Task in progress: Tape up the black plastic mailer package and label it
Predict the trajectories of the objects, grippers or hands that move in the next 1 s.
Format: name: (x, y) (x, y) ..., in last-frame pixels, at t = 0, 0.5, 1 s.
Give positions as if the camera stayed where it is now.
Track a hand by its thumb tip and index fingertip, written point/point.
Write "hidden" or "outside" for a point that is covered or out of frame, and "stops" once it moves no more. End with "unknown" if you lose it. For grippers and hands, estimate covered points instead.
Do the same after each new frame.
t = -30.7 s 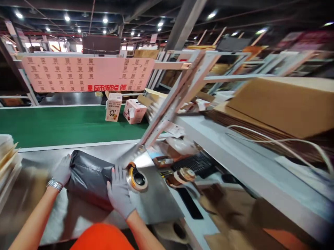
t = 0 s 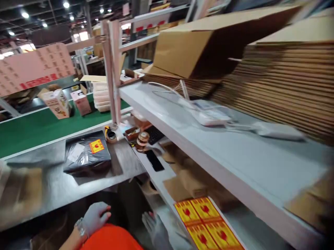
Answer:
left hand: (110, 215)/(113, 213) (81, 204)/(86, 201) (66, 198)/(71, 196)
right hand: (157, 208)/(150, 210) (96, 150)/(99, 143) (97, 150)/(102, 143)

